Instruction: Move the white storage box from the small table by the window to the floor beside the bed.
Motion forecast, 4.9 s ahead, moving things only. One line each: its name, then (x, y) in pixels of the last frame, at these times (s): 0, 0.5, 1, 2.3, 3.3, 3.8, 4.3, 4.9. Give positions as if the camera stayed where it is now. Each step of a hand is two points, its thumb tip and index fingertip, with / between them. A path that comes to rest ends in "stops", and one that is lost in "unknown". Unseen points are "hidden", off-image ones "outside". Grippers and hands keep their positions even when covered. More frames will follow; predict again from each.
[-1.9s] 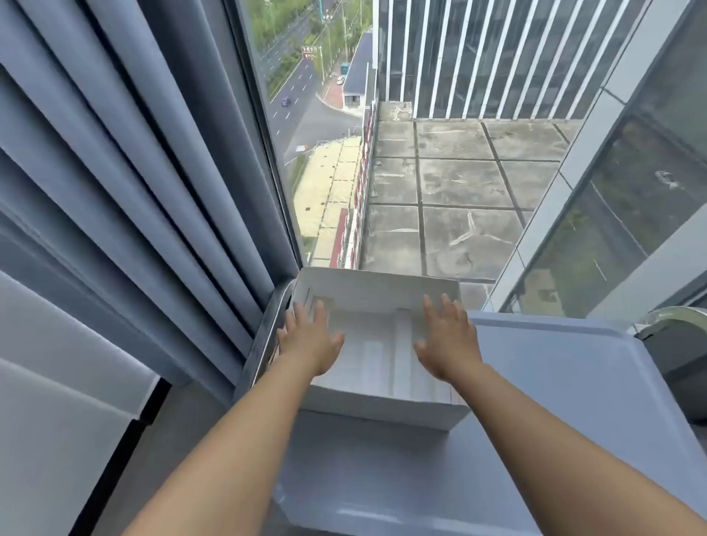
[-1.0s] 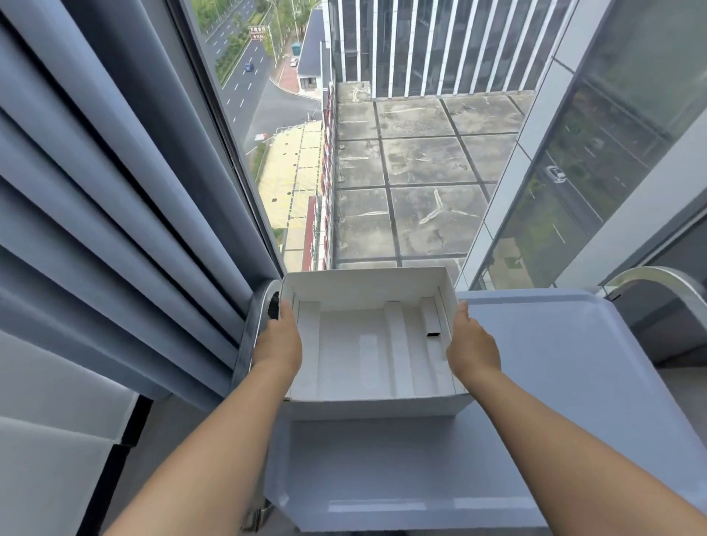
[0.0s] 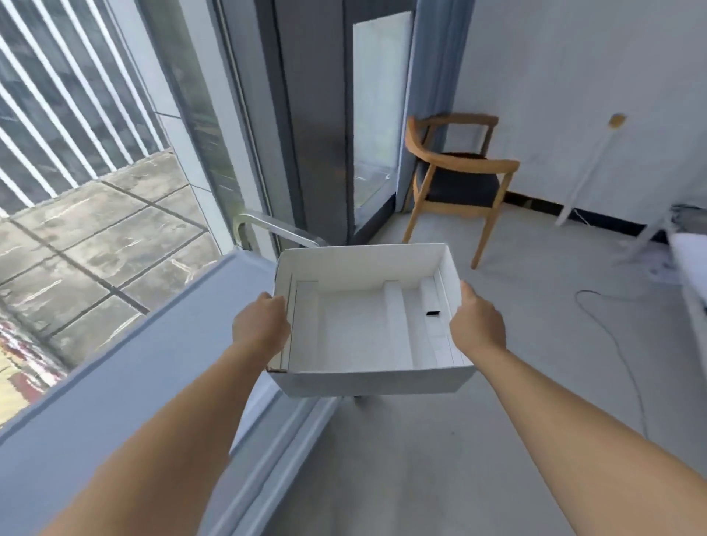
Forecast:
white cardboard storage box: (368, 320) (628, 368) outside outside outside outside outside outside
left hand: (267, 316)/(276, 306) (539, 305)/(544, 305) outside outside outside outside outside outside
right hand: (471, 309)/(467, 278) outside outside outside outside outside outside outside

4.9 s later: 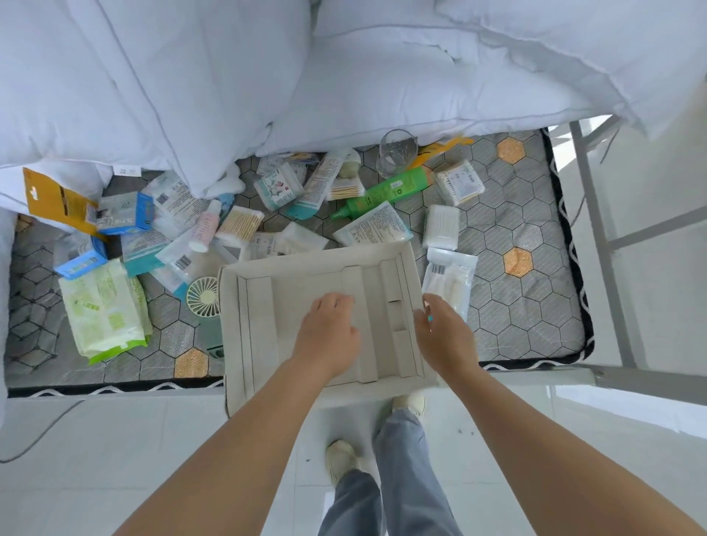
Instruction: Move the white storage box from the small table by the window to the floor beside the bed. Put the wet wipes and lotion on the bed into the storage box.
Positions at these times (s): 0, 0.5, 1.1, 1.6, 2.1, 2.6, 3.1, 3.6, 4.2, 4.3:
white cotton swab pouch with teal top: (373, 228) (373, 228) (389, 225) (389, 215) (340, 199) (291, 231) (249, 239) (259, 313) (244, 325) (240, 320)
clear cotton swab pouch with blue top: (447, 283) (442, 294) (454, 295) (426, 278) (410, 199) (323, 215) (300, 253) (316, 318) (279, 330) (267, 324)
left hand: (348, 320)/(351, 290) (422, 232)/(423, 220) (393, 225)/(376, 194) (389, 212)/(382, 215) (341, 172)/(347, 170) (283, 170)/(302, 193) (267, 249)/(264, 231) (272, 319)/(273, 295) (246, 294)/(238, 283) (231, 291)/(226, 279)
right hand: (422, 306)/(422, 298) (451, 275)/(458, 274) (448, 281)/(450, 254) (430, 233)/(428, 225) (407, 167)/(400, 157) (308, 212)/(289, 200) (306, 237)/(342, 213) (299, 309)/(300, 288) (254, 305)/(261, 296) (240, 299)/(247, 290)

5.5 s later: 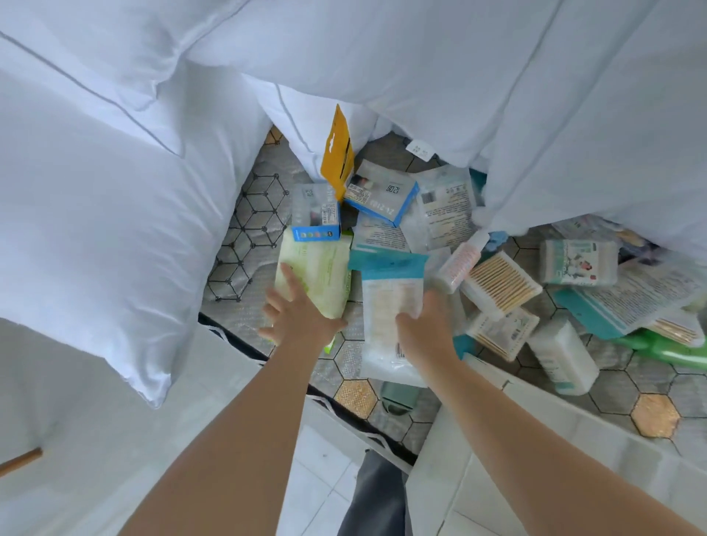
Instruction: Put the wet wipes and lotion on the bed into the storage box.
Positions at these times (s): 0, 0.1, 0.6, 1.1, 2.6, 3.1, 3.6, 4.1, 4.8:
green wet wipes pack: (316, 282) (316, 281) (356, 316) (535, 427) (533, 467) stops
green lotion bottle: (668, 348) (668, 348) (668, 348) (668, 348) (668, 348) outside (692, 384) outside outside
white cotton swab pouch with teal top: (392, 315) (386, 313) (403, 305) (397, 308) stops
clear cotton swab pouch with blue top: (394, 324) (389, 324) (394, 321) (329, 323) stops
left hand: (350, 317)/(280, 263) (339, 317)/(280, 259) (350, 360)/(372, 333) (483, 462)/(504, 420) outside (667, 372)/(658, 343) (660, 375)/(655, 349) outside outside/(625, 511)
right hand: (402, 312)/(407, 284) (400, 318)/(405, 285) (410, 304)/(407, 294) (556, 381)/(583, 341) outside (706, 378)/outside (693, 405)/(694, 375) outside (631, 526)/(657, 532)

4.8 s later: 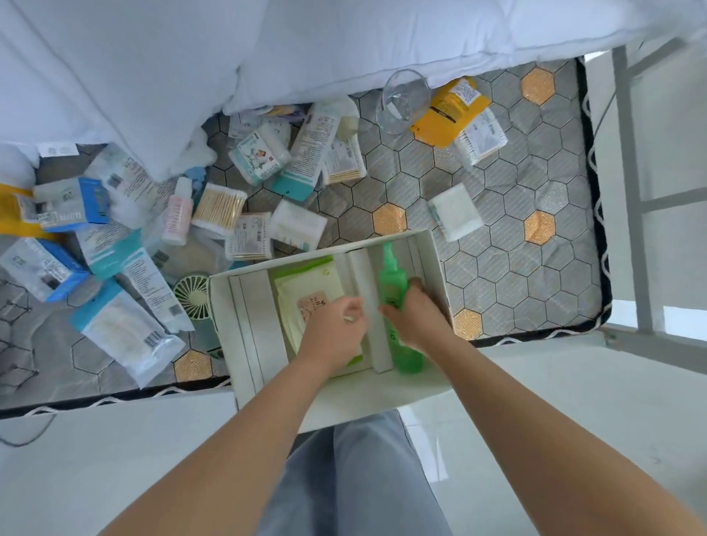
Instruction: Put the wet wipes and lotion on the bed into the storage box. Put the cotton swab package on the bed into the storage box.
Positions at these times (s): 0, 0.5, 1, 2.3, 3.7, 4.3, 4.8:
green lotion bottle: (399, 312) (394, 309) (379, 293) stops
white cotton swab pouch with teal top: (147, 282) (147, 282) (147, 282) (148, 284) (115, 313) (163, 312) (159, 306)
clear cotton swab pouch with blue top: (127, 333) (127, 333) (127, 333) (126, 328) (79, 336) (99, 334) (124, 307)
left hand: (365, 312)/(364, 298) (352, 321)/(340, 284) (342, 307)/(328, 279) (134, 330)/(98, 344) (93, 326)/(89, 319) (94, 322)/(106, 311) (114, 321)/(127, 304)
right hand: (379, 304)/(402, 295) (394, 289)/(398, 291) (353, 276)/(355, 274) (146, 333)/(149, 323) (82, 357)/(92, 314) (118, 315)/(135, 303) (97, 310)/(122, 302)

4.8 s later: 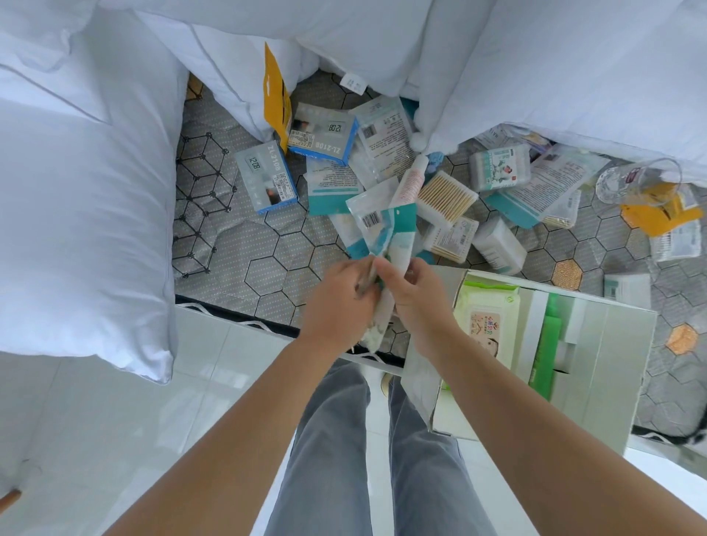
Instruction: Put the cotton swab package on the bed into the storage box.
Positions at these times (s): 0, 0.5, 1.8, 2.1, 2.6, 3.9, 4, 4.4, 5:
white cotton swab pouch with teal top: (394, 271) (406, 261) (413, 247) (400, 264) (369, 259) (423, 241) (424, 238) (390, 244) (407, 253)
clear cotton swab pouch with blue top: (373, 260) (396, 266) (385, 254) (376, 272) (365, 267) (404, 234) (409, 232) (383, 244) (377, 247)
white cotton swab pouch with teal top: (334, 186) (334, 186) (315, 199) (321, 213) (316, 257) (375, 204) (380, 199) (352, 206) (340, 222)
clear cotton swab pouch with blue top: (350, 234) (350, 234) (329, 260) (316, 294) (273, 299) (304, 212) (312, 222) (346, 241) (309, 234)
left hand: (380, 273)/(381, 259) (386, 284)/(391, 251) (305, 227)/(304, 217) (307, 249)/(313, 241) (299, 262)/(297, 256) (281, 218)/(288, 195) (284, 219)/(295, 202) (346, 235)/(352, 205) (343, 229)/(343, 225)
right hand: (376, 257)/(381, 256) (397, 255)/(393, 246) (399, 242)/(399, 224) (389, 264)/(386, 244) (376, 260)/(374, 252) (421, 233)/(405, 224) (425, 231)/(407, 219) (401, 244)/(384, 236) (395, 247)/(387, 231)

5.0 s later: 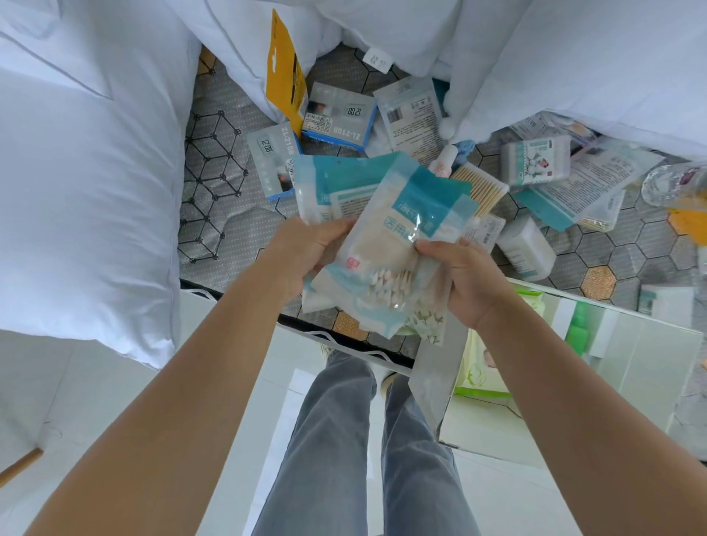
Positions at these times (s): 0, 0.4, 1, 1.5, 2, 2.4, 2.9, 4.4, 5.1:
white cotton swab pouch with teal top: (425, 254) (388, 251) (385, 250) (420, 247) (546, 370) (537, 375) (526, 343) (507, 337) (543, 340)
clear cotton swab pouch with blue top: (392, 245) (371, 259) (360, 259) (462, 273) (557, 379) (561, 397) (539, 369) (567, 352) (579, 357)
white cotton swab pouch with teal top: (353, 216) (355, 218) (339, 201) (393, 245) (520, 366) (524, 371) (513, 340) (485, 330) (501, 329)
clear cotton swab pouch with blue top: (320, 227) (325, 229) (330, 250) (364, 250) (504, 375) (494, 373) (486, 324) (464, 324) (467, 325)
left hand: (356, 223)/(357, 219) (345, 205)/(376, 223) (342, 228)/(350, 239) (420, 249)/(418, 241) (531, 374)/(551, 375) (518, 361)/(514, 350) (494, 338)/(475, 288) (514, 375)/(530, 322) (519, 379)/(542, 328)
right hand: (412, 246)/(405, 228) (387, 245)/(371, 231) (372, 255)/(357, 237) (474, 282)/(464, 259) (570, 366)/(561, 353) (565, 376)/(567, 372) (540, 351)/(546, 343) (575, 336)/(575, 325) (550, 364)/(573, 327)

